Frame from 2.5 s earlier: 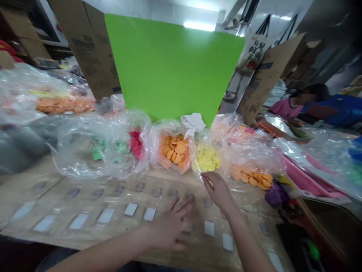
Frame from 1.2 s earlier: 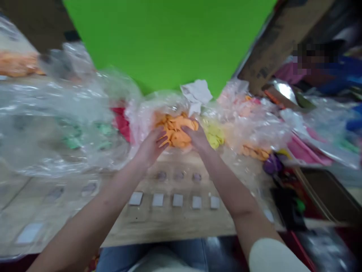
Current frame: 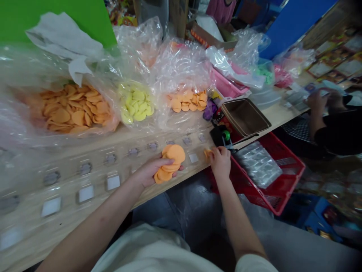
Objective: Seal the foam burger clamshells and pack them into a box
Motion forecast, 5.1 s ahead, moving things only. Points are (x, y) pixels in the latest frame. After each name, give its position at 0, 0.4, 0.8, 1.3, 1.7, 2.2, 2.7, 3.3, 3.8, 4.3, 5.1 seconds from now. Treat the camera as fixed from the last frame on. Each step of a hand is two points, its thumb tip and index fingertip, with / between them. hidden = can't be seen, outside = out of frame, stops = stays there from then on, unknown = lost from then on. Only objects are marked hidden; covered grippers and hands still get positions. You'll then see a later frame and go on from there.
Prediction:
orange foam disc: hidden hidden (183, 160) (195, 156) (196, 157) stops
orange foam disc: hidden hidden hidden hidden (186, 155) (175, 164) stops
orange foam disc: hidden hidden hidden hidden hidden hidden hidden hidden (102, 209) (71, 218) (82, 200)
handful of orange foam discs: (170, 162) (171, 164) (173, 170) (165, 172) (160, 183) (142, 185) (115, 196) (88, 209) hidden hidden hidden
left hand: (177, 162)/(178, 156) (180, 163)/(178, 156) (185, 169)/(185, 161) (173, 165)/(176, 166) (168, 174)/(169, 168) (151, 178)/(156, 170) (124, 182)/(125, 177) (93, 198)/(96, 183) (81, 211)/(85, 179) (39, 228)/(37, 200) (34, 236)/(46, 212)
right hand: (212, 153)/(212, 149) (203, 159)/(203, 154) (195, 162)/(196, 153) (198, 159)/(197, 153) (186, 157)/(186, 155) (170, 165)/(169, 160) (158, 166)/(157, 163) (132, 178)/(132, 170) (104, 186)/(112, 184) (89, 199)/(92, 193) (76, 203)/(61, 199)

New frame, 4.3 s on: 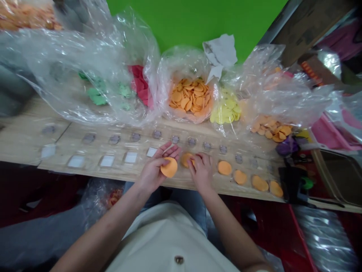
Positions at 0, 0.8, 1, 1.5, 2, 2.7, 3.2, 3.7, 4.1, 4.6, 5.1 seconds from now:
orange foam disc: (169, 167) (169, 158) stops
orange foam disc: hidden hidden hidden hidden hidden hidden hidden hidden hidden (159, 151) (148, 152)
handful of orange foam discs: hidden hidden hidden hidden hidden hidden (173, 107) (174, 104) (160, 134) (98, 174) (100, 172)
left hand: (172, 163)/(171, 145) (158, 165)/(167, 155) (139, 139)/(148, 130) (179, 100)/(178, 95) (185, 106)/(179, 89) (172, 103)/(176, 97) (175, 114)/(170, 90) (145, 115)/(148, 108) (150, 122)/(170, 125) (100, 166)/(109, 159) (100, 171)/(110, 158)
right hand: (187, 162)/(187, 159) (175, 159)/(169, 151) (176, 152)/(170, 149) (181, 107)/(183, 97) (194, 102)/(199, 98) (185, 106)/(187, 111) unknown

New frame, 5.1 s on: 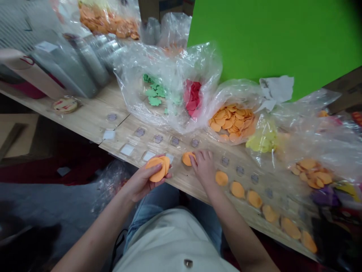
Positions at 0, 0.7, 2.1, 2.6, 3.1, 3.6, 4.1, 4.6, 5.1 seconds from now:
orange foam disc: hidden hidden hidden (127, 158) (121, 149) (120, 149) (120, 149) (120, 149) hidden
orange foam disc: hidden hidden hidden (108, 170) (87, 157) (94, 137) (107, 127) (107, 127) hidden
handful of orange foam discs: (158, 168) (138, 162) (100, 164) hidden hidden hidden hidden hidden hidden
left hand: (162, 168)/(164, 156) (141, 161)/(141, 152) (104, 161)/(109, 156) (103, 162)/(112, 156) (75, 153)/(81, 151) (76, 133)/(80, 128) (110, 129)/(107, 117) (222, 127)/(229, 124) (231, 126)/(233, 122)
right hand: (191, 159)/(192, 155) (170, 157)/(173, 151) (136, 157)/(139, 157) (124, 154)/(124, 145) (111, 147)/(111, 144) (98, 130)/(99, 132) (176, 132)/(173, 126) (216, 141)/(214, 138) (284, 147)/(282, 144)

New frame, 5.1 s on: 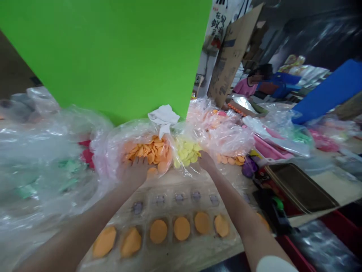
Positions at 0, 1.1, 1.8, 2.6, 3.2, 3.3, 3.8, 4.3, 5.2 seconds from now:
handful of yellow foam slices: hidden (183, 155) (189, 156) (216, 191) (233, 227) (232, 227) (232, 226) (230, 226) (224, 232)
left hand: (145, 166)/(148, 158) (170, 162)/(176, 161) (185, 151)/(190, 157) (211, 178)/(218, 180) (237, 221)/(241, 218) (237, 222)/(241, 220) (236, 222)/(238, 220) (233, 221)/(236, 218) (229, 226)/(233, 225)
right hand: (201, 154)/(199, 151) (181, 159)/(184, 151) (188, 159)/(192, 149) (231, 181)/(222, 182) (267, 218)/(265, 214) (268, 220)/(265, 215) (271, 223)/(272, 218) (268, 222)/(268, 220) (254, 221)/(254, 213)

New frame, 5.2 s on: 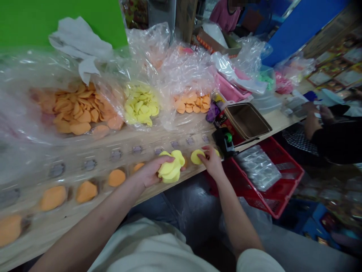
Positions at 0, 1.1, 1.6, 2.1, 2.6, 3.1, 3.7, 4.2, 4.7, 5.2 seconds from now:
handful of yellow foam slices: (171, 166) (166, 171) (154, 170) (151, 164) (141, 165) (152, 172) (112, 180) (110, 199) (95, 195) (132, 192)
yellow foam slice: hidden hidden hidden hidden (174, 154) (163, 153) (165, 172) (168, 171) (171, 170) (171, 170)
left hand: (174, 161)/(180, 160) (172, 166)/(174, 165) (159, 158)/(164, 158) (153, 158)/(157, 153) (150, 162)/(152, 159) (157, 182)/(162, 163) (119, 182)/(126, 174) (119, 199)/(125, 186) (99, 195)/(109, 178) (128, 202)/(135, 182)
right hand: (202, 154)/(205, 149) (179, 163)/(179, 156) (182, 162)/(180, 155) (183, 161)/(183, 157) (173, 155)/(171, 155) (163, 152)/(163, 152) (162, 173)/(161, 168) (141, 176)/(144, 175) (140, 172)/(138, 163) (144, 171)/(146, 167)

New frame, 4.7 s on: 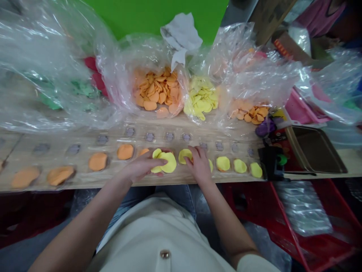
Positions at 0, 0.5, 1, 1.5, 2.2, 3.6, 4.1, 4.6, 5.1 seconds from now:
handful of yellow foam slices: (163, 161) (181, 171) (179, 170) (168, 160) (132, 156) (108, 164) hidden hidden hidden
yellow foam slice: hidden hidden hidden hidden (161, 154) (152, 156) stops
yellow foam slice: hidden hidden hidden hidden hidden (125, 158) (120, 159) (114, 160) (114, 160)
yellow foam slice: hidden hidden hidden hidden hidden hidden (77, 154) (83, 154) (80, 164)
left hand: (169, 162)/(172, 152) (178, 178)/(183, 164) (177, 178)/(183, 161) (171, 163)/(175, 155) (136, 156)/(139, 151) (112, 162)/(121, 158) (84, 149)/(95, 146) (40, 162)/(58, 153) (75, 186)/(82, 173)
right hand: (191, 157)/(190, 149) (195, 158)/(196, 155) (191, 155)/(192, 155) (182, 157)/(181, 152) (163, 153)/(163, 148) (140, 160)/(140, 151) (121, 151)/(121, 151) (81, 157)/(88, 154) (85, 165)/(85, 161)

